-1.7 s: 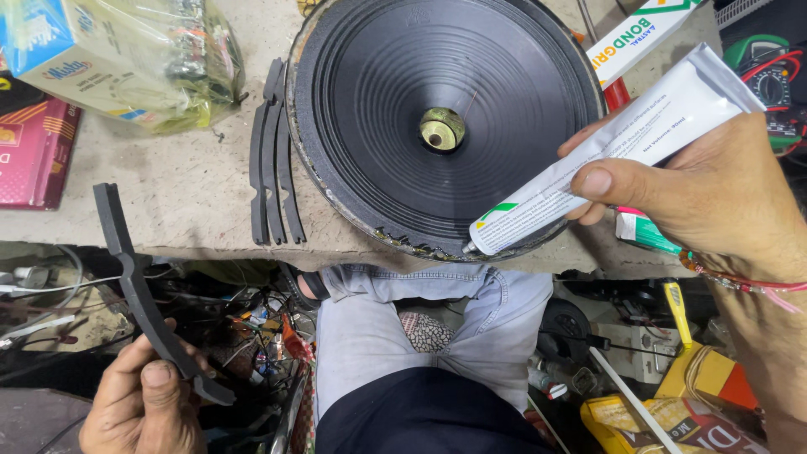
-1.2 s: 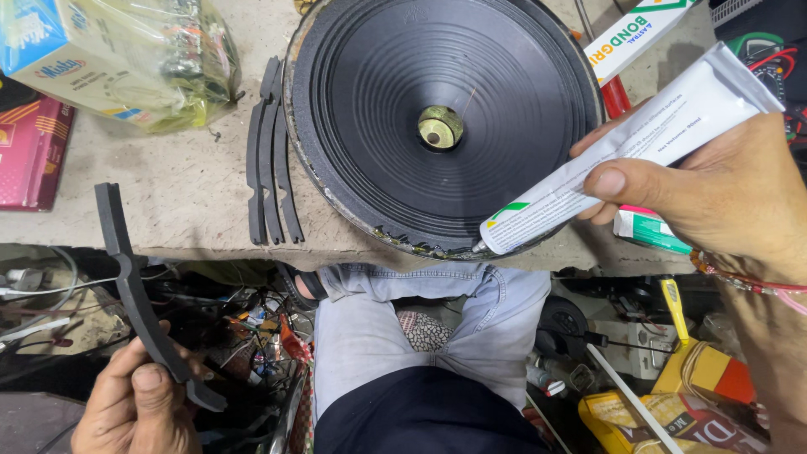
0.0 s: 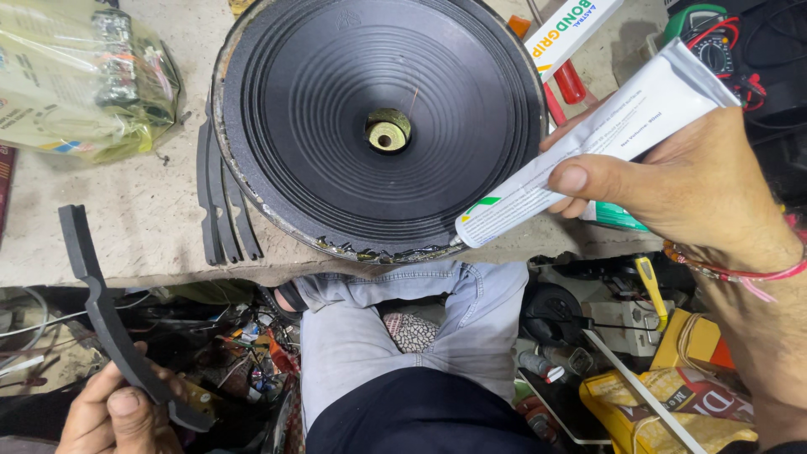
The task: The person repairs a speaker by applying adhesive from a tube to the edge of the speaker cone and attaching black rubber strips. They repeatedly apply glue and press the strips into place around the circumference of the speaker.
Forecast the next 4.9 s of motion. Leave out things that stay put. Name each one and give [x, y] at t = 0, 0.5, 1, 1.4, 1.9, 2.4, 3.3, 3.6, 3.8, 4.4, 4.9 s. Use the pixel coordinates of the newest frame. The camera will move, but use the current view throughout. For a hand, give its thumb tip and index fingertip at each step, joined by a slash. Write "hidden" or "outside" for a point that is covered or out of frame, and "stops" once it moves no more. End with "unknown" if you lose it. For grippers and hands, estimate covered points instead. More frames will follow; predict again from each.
white adhesive tube: [598, 146] [653, 130] [620, 146] [663, 128] [692, 107] [671, 133] [612, 116] [623, 114] [628, 114] [620, 122] [640, 94]
right hand: [562, 167]/[560, 149] [613, 151]/[614, 135] [581, 170]/[579, 149] [620, 146]/[619, 128] [644, 122]/[648, 108] [633, 150]/[635, 131] [571, 157]/[580, 132] [584, 149]/[588, 135] [585, 150]/[588, 131] [583, 158]/[587, 136] [606, 116]/[613, 95]

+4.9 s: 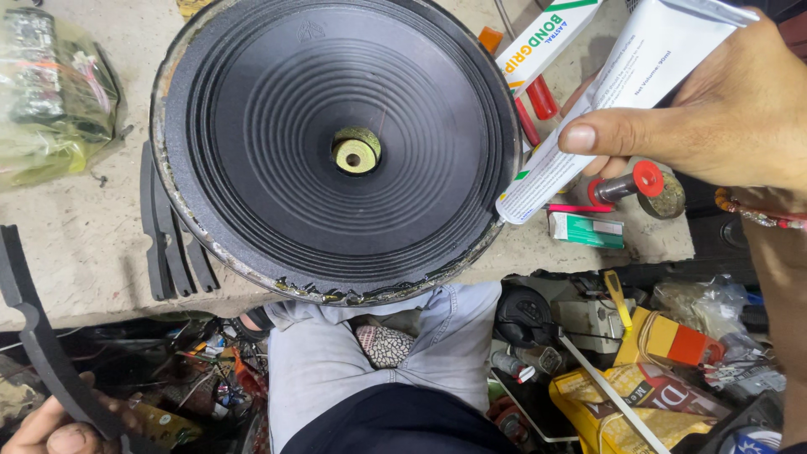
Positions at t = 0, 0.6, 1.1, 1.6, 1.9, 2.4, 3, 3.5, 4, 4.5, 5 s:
white adhesive tube: [608, 103] [630, 71] [648, 52] [630, 78] [626, 88] [636, 56] [572, 115] [422, 107] [355, 102] [341, 75] [309, 59]
curved black rubber strip: [43, 351] [35, 353] [38, 346] [41, 348] [43, 345] [38, 358] [23, 377] [1, 401] [12, 392] outside [8, 400]
left hand: [81, 415]/[97, 380] [72, 377]/[122, 384] [69, 398]/[102, 376] [66, 407]/[90, 392] [76, 410]/[88, 389] [68, 396]/[96, 384] [29, 441]/[42, 398] outside/[27, 422] outside/[37, 415] outside/[7, 437] outside/[33, 416]
right hand: [575, 125]/[581, 104] [590, 85]/[607, 78] [600, 65]/[617, 62] [583, 100]/[597, 83] [584, 112]/[594, 90] [595, 74]/[605, 69] [527, 83]/[526, 77] [406, 139]/[407, 116] [315, 132]/[323, 116] [328, 67]/[340, 59] [288, 102]/[296, 104]

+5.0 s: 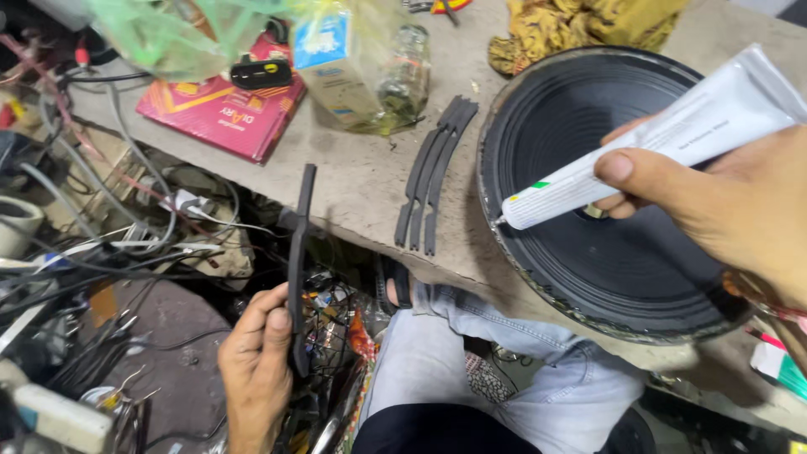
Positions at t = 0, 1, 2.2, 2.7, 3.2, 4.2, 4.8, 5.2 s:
white adhesive tube: [651, 141] [678, 174] [691, 185] [653, 163] [714, 224] outside outside [699, 360]
curved black rubber strip: [296, 267] [296, 265] [297, 265] [291, 271] [306, 254] [445, 273] [505, 280] [677, 354]
left hand: [285, 309]/[296, 286] [286, 308]/[294, 285] [287, 309]/[295, 285] [281, 314]/[290, 289] [296, 309]/[300, 282] [406, 292]/[418, 270] [449, 289]/[482, 265] [562, 342]/[620, 311]
right hand: [615, 164]/[607, 167] [622, 195]/[621, 184] [624, 204]/[625, 191] [591, 183]/[599, 172] [651, 240]/[666, 214] outside outside/[796, 342] [704, 313]/[698, 308]

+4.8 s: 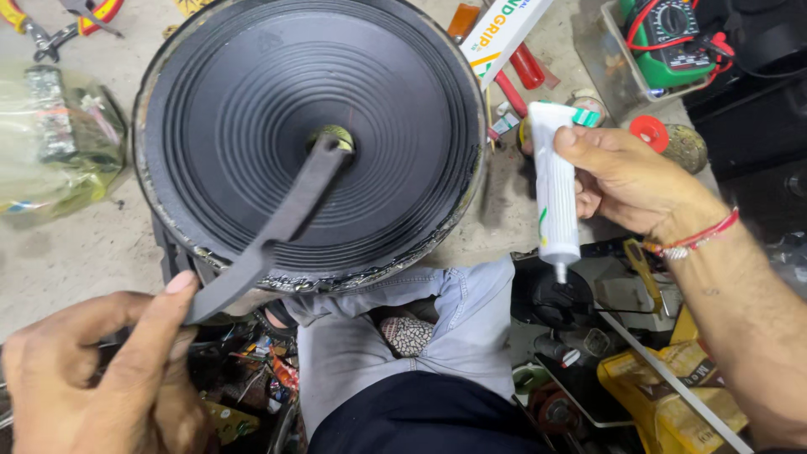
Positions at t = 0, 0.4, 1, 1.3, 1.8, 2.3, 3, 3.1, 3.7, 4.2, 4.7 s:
white adhesive tube: [556, 187] [503, 212] [449, 235] [380, 264] [380, 264] hidden hidden hidden hidden hidden hidden
curved black rubber strip: [233, 280] [344, 276] [265, 265] [378, 197] [422, 211] [428, 217] [359, 233] [341, 238] [329, 257] [306, 279] [319, 277]
left hand: [171, 331]/[178, 290] [250, 330]/[264, 273] [244, 284]/[203, 208] outside [162, 328]/[132, 277] [222, 333]/[248, 280] [203, 342]/[237, 284] [195, 348]/[208, 288] [142, 337]/[96, 305] [241, 330]/[224, 276] [254, 328]/[250, 280]
right hand: [563, 136]/[536, 160] [487, 171]/[485, 169] [316, 262]/[294, 221] [435, 208]/[425, 184] [468, 222]/[469, 198] [474, 226]/[475, 206] [406, 237]/[398, 209] [392, 240]/[379, 213] [384, 267]/[353, 244] [388, 267]/[351, 254] [401, 251]/[364, 245]

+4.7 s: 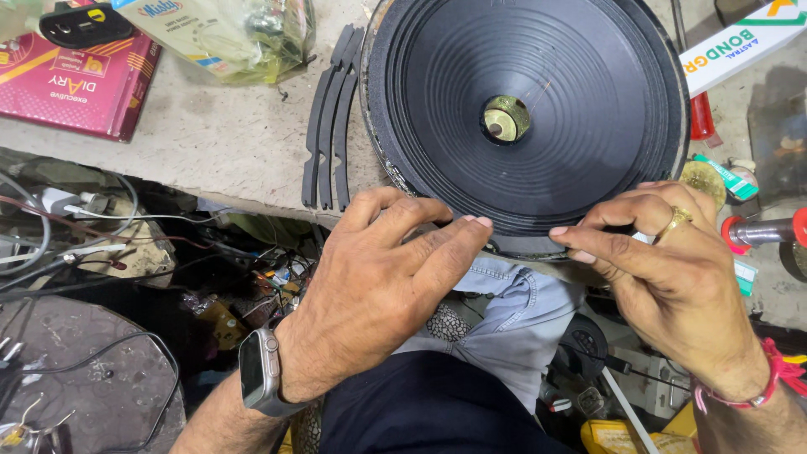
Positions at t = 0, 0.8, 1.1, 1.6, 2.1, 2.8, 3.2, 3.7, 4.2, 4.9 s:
curved black rubber strip: [514, 243] [521, 243] [519, 244] [514, 247] [507, 249] [509, 248] [506, 249] [512, 249] [449, 237] [423, 216]
large black speaker: [522, 116] [522, 116] [522, 116] [522, 116] [522, 116] [522, 116] [522, 116] [522, 116] [528, 132] [518, 115]
left hand: [452, 265]/[481, 221] [461, 241]/[476, 216] [459, 242]/[474, 227] [452, 247]/[471, 231] [462, 262]/[478, 228] [474, 261]/[484, 229] [483, 251]/[489, 233] [485, 254]/[496, 231] [416, 219]/[425, 209] [391, 214]/[412, 161]
right hand: [580, 253]/[558, 233] [578, 260]/[568, 245] [578, 261]/[563, 247] [576, 268]/[554, 249] [575, 271]/[550, 252] [589, 269]/[548, 254] [595, 266]/[552, 249] [597, 259]/[557, 247] [544, 299]/[521, 272] [505, 276]/[502, 253]

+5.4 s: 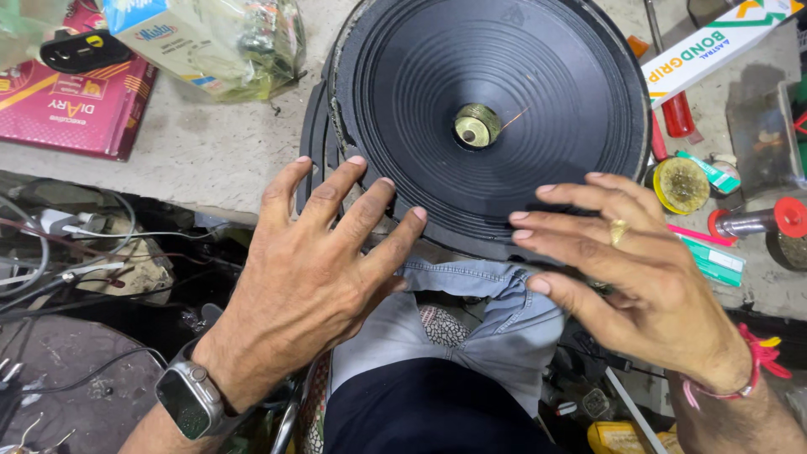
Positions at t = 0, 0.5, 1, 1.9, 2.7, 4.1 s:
curved black rubber strip: [410, 224] [403, 228] [400, 228] [402, 233] [400, 224] [395, 212]
left hand: [407, 282]/[419, 215] [407, 289]/[420, 221] [448, 276]/[423, 222] [446, 268]/[442, 237] [453, 272]/[441, 239] [306, 146]/[268, 135]
right hand: [532, 288]/[522, 245] [565, 266]/[550, 255] [546, 272]/[547, 257] [567, 282]/[550, 267] [537, 272]/[548, 254] [358, 283]/[358, 250]

